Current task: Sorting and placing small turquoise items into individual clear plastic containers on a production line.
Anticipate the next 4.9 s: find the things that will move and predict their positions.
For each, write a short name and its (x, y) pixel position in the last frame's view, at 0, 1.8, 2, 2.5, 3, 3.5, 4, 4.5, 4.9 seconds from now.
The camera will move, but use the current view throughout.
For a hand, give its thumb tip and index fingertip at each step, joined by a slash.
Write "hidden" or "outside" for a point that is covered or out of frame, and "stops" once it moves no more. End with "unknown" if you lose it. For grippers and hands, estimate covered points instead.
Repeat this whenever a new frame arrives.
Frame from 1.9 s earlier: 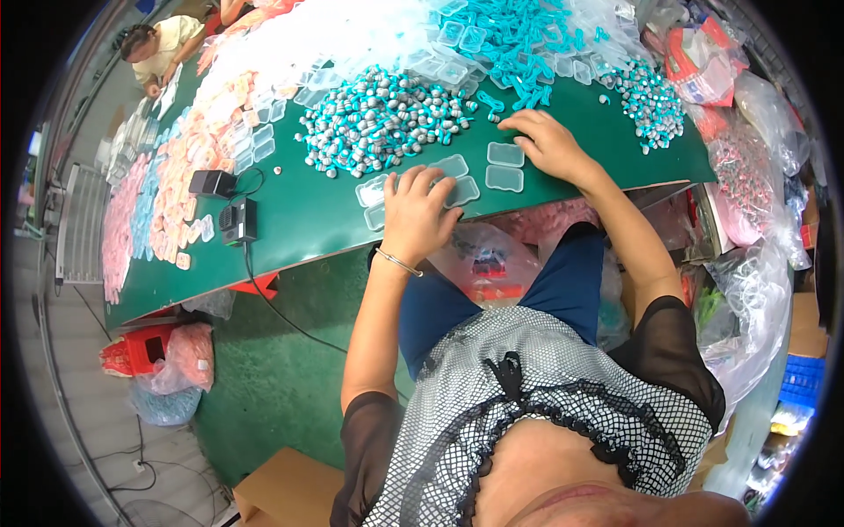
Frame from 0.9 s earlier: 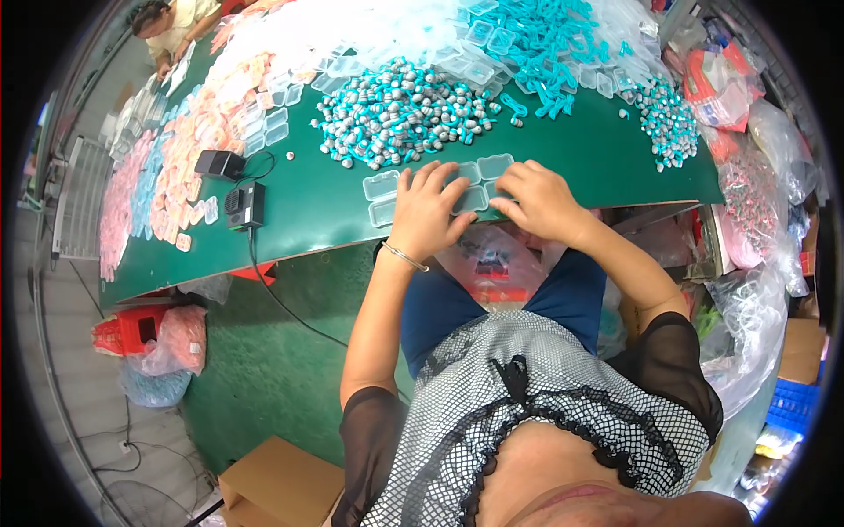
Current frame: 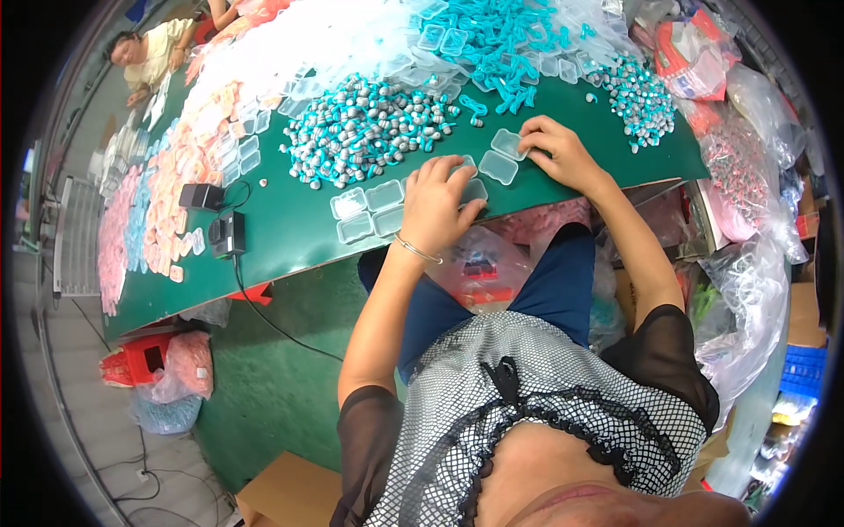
clear hinged plastic container: (504, 155) (498, 178) (497, 178) (492, 178) (492, 178) (492, 178) (492, 178) (492, 178) hidden
clear hinged plastic container: hidden hidden hidden hidden hidden hidden (442, 32) (562, 142) (564, 150)
clear hinged plastic container: hidden hidden hidden hidden hidden hidden hidden (499, 123) (515, 143)
clear hinged plastic container: hidden hidden hidden hidden hidden hidden (355, 49) (472, 153) (481, 168)
clear hinged plastic container: hidden hidden hidden hidden hidden hidden (347, 44) (451, 117) (464, 133)
left hand: (477, 202)/(472, 169) (499, 179)/(502, 153) (511, 195)/(515, 172) (396, 87)/(387, 53) (395, 69)/(395, 32) (386, 51)/(392, 38) (367, 40)/(359, 34) (451, 126)/(447, 115) (468, 140)/(462, 132)
right hand: (530, 155)/(525, 150) (539, 152)/(535, 148) (540, 165)/(534, 164) (426, 81)/(424, 57) (418, 65)/(407, 30) (408, 58)/(409, 31) (457, 25)/(458, 24) (575, 133)/(563, 127) (583, 127)/(578, 120)

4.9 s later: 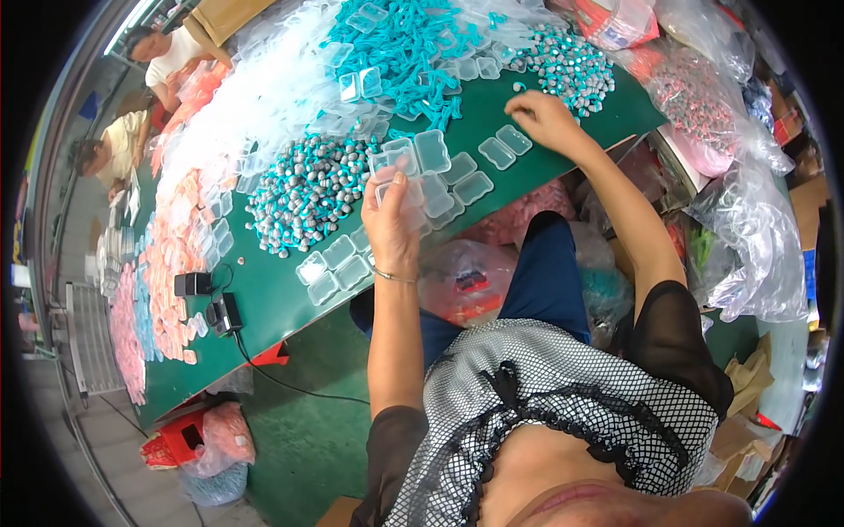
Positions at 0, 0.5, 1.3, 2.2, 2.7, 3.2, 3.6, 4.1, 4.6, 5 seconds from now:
clear hinged plastic container: (433, 169) (426, 174) (494, 132) (516, 137) (523, 141) stops
clear hinged plastic container: (419, 196) (417, 204) (444, 191) (440, 203) (445, 203) (435, 170) (422, 178) (432, 177) (438, 180) (450, 170)
clear hinged plastic container: (393, 169) (388, 176) (419, 162) (418, 178) (420, 170) (374, 173) (367, 174) (388, 162) (409, 160) (409, 160)
left hand: (398, 175)/(392, 168) (393, 183)/(387, 175) (421, 163)/(417, 158) (422, 182)/(418, 174) (419, 174)/(419, 165) (370, 177)/(371, 169) (363, 177)/(365, 166) (384, 165)/(390, 155) (401, 155)/(421, 144) (402, 160)/(414, 151)
right hand: (517, 117)/(509, 112) (522, 166)/(516, 162) (505, 119)/(503, 109) (519, 146)/(513, 132) (523, 149)/(512, 135) (449, 149)/(438, 136) (445, 209)/(438, 206) (460, 216)/(449, 213) (459, 162)/(429, 158) (482, 165)/(475, 161)

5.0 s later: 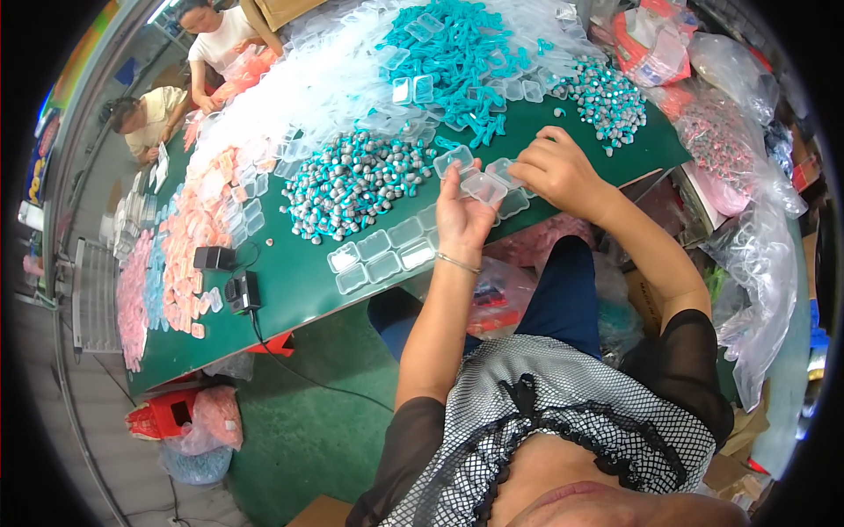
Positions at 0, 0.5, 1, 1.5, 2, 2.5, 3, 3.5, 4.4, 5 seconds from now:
clear hinged plastic container: (494, 182) (545, 166) (584, 156) stops
clear hinged plastic container: (455, 167) (479, 162) (515, 175) (522, 192) (408, 224) (321, 271) (332, 271) (330, 273) (326, 275) (323, 276)
clear hinged plastic container: hidden hidden hidden hidden hidden hidden hidden (405, 94) (296, 266) (299, 286)
left hand: (449, 166)/(460, 160) (484, 156)/(484, 154) (521, 173)/(520, 168) (527, 203)/(522, 191) (378, 259)/(360, 236) (306, 274)/(305, 264) (322, 278)/(315, 271) (316, 282)/(309, 274) (326, 282)/(299, 267) (309, 306)/(303, 299)
right hand: (525, 180)/(520, 175) (572, 186)/(579, 172) (591, 178)/(586, 166) (545, 186)/(536, 167) (446, 235)/(433, 231) (327, 298)/(321, 296) (379, 127)/(372, 117) (398, 105)/(401, 99) (323, 252)/(315, 246) (366, 268)/(362, 266)

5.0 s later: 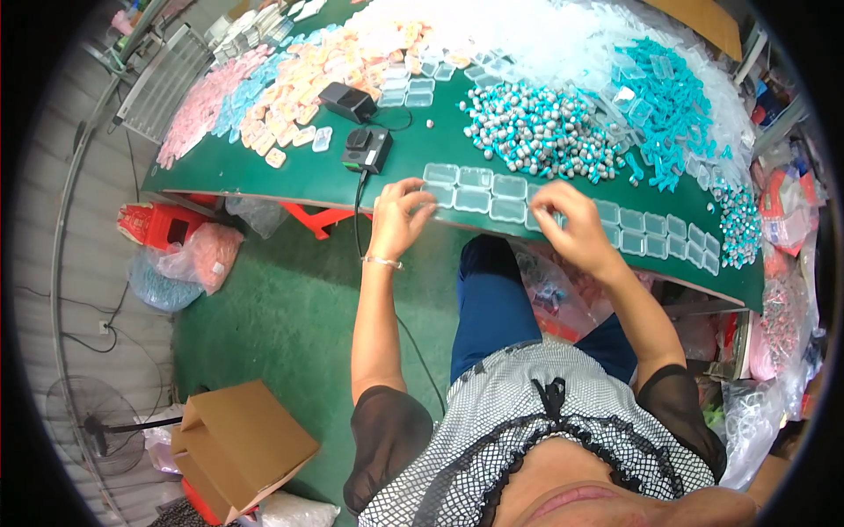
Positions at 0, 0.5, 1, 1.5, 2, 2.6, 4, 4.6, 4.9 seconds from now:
left hand: (430, 208)/(429, 199) (411, 172)/(409, 164) (398, 167)/(399, 160) (395, 171)/(396, 164) (448, 287)/(448, 289) (470, 304)/(472, 309) (447, 328)/(453, 332) (452, 338)/(457, 341) (453, 330)/(458, 333)
right hand: (540, 214)/(538, 210) (553, 335)/(552, 330) (538, 333)/(541, 329) (537, 334)/(539, 328) (536, 332)/(539, 328) (543, 335)/(546, 330) stops

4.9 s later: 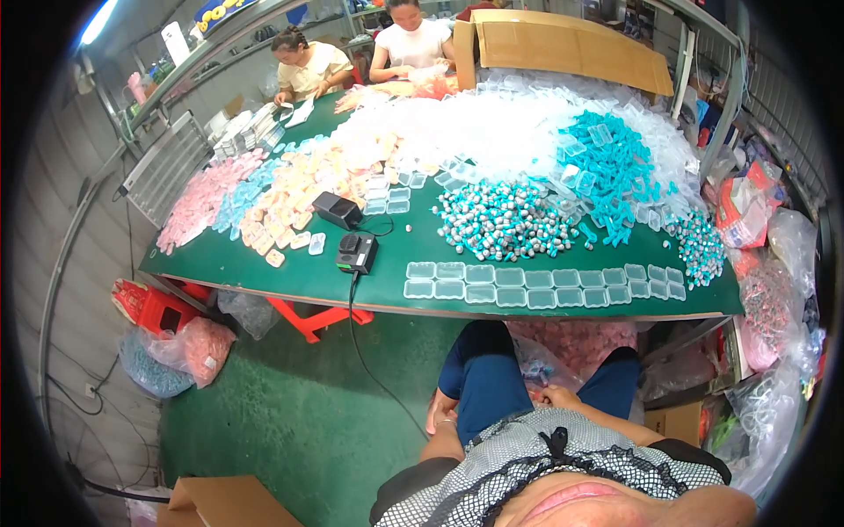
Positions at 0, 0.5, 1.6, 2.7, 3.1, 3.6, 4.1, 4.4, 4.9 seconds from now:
left hand: (446, 417)/(451, 419) (446, 412)/(451, 414) (439, 416)/(444, 416) (420, 439)/(423, 441) (417, 416)/(421, 417) (441, 378)/(444, 379) (582, 250)/(580, 241) (581, 239)/(583, 231) (576, 240)/(579, 237)
right hand: (541, 407)/(541, 400) (538, 409)/(540, 402) (538, 412)/(540, 402) (535, 416)/(536, 406) (533, 414)/(534, 404) (543, 405)/(542, 397) (658, 246)/(658, 243) (631, 247)/(626, 239) (614, 249)/(613, 239)

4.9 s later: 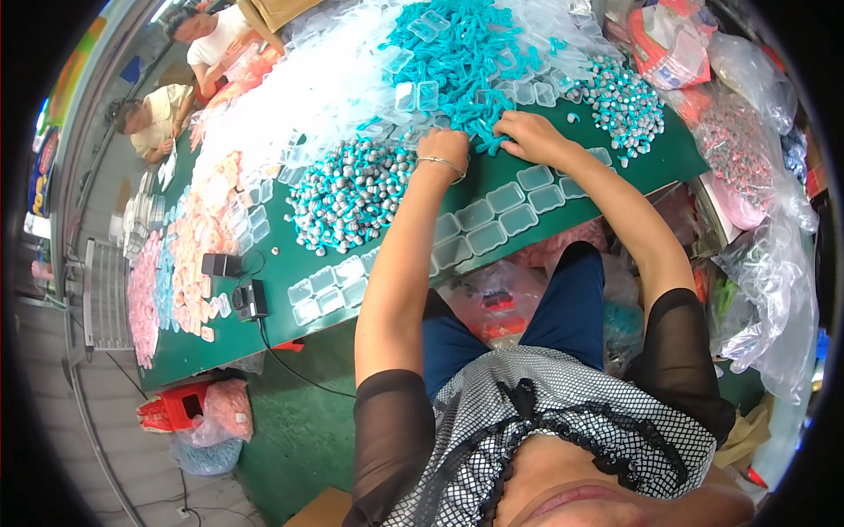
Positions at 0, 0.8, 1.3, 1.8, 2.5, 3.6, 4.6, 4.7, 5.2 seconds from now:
handful of turquoise plastic pieces: (477, 129) (482, 116) (483, 108) (467, 110) (445, 147) (500, 166) (497, 168) (498, 170) (502, 174)
small turquoise plastic piece: hidden hidden hidden hidden (496, 122) (599, 172) (574, 168) (573, 178) (569, 179)
left hand: (454, 157)/(457, 150) (466, 122)/(476, 108) (479, 87)/(466, 85) (443, 95)/(454, 96) (417, 127)/(427, 128) (474, 138)/(482, 142) (475, 137)/(480, 137) (478, 138)/(483, 139) (483, 142)/(489, 142)
right hand: (506, 146)/(499, 135) (495, 127)/(488, 111) (491, 104)/(486, 85) (469, 129)/(455, 102) (498, 131)/(505, 122) (609, 175)/(609, 165) (586, 168)/(583, 160) (588, 177)/(586, 170) (577, 183)/(579, 172)

